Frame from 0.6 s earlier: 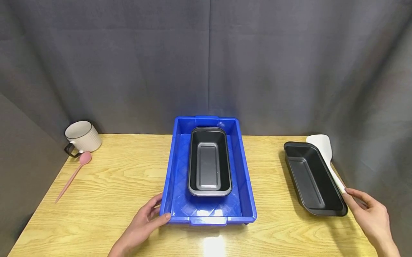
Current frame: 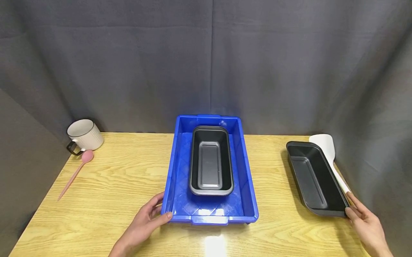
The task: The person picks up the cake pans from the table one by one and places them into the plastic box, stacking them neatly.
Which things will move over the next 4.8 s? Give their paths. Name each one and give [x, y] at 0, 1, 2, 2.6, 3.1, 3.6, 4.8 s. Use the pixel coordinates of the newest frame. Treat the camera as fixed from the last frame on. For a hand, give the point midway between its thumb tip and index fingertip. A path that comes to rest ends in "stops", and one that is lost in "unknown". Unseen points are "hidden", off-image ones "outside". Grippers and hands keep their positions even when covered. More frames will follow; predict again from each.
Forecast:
dark gray rectangular cake pan: [316, 178] [315, 177] [318, 177] [317, 174] [306, 161] [291, 151] [233, 149]
right hand: [338, 194] [334, 193] [334, 194] [334, 190] [325, 178] [313, 166] [260, 159]

